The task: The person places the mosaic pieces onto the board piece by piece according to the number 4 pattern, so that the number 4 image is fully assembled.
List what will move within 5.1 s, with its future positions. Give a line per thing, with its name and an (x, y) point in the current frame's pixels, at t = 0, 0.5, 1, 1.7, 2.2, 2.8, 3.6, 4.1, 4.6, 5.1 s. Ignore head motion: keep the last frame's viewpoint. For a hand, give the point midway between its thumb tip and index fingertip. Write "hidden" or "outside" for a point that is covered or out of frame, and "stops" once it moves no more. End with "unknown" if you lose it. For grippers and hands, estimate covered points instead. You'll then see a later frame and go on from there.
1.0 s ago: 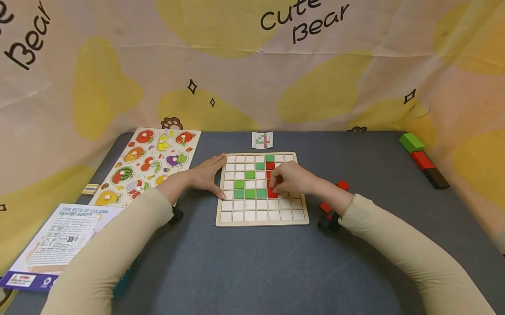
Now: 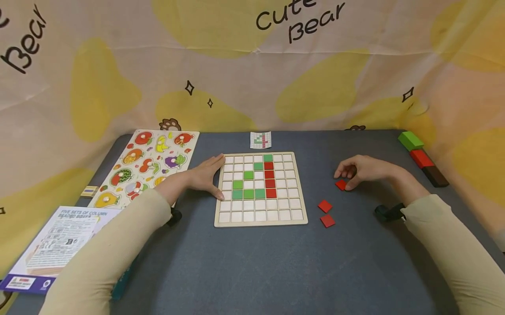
red square mosaic tile: (342, 185) (331, 179) (278, 193) (270, 204) stops
red square mosaic tile: (325, 206) (325, 206) (325, 206) (325, 206) (325, 206) (325, 207) (291, 198) (272, 215) stops
right hand: (338, 184) (328, 180) (276, 193) (272, 210) (308, 198) (324, 208) (287, 199) (271, 213) (275, 216) (317, 216)

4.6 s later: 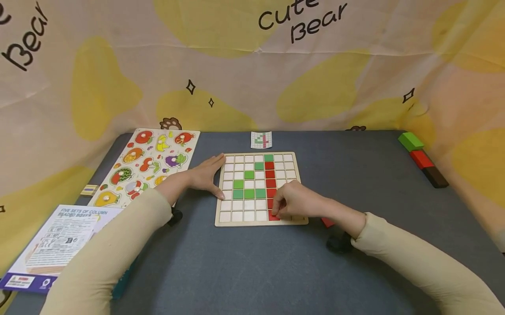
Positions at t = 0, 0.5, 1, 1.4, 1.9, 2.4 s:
red square mosaic tile: (327, 222) (327, 222) (328, 220) (322, 201) (290, 186) hidden
right hand: (276, 215) (318, 216) (325, 224) (317, 204) (286, 184) unknown

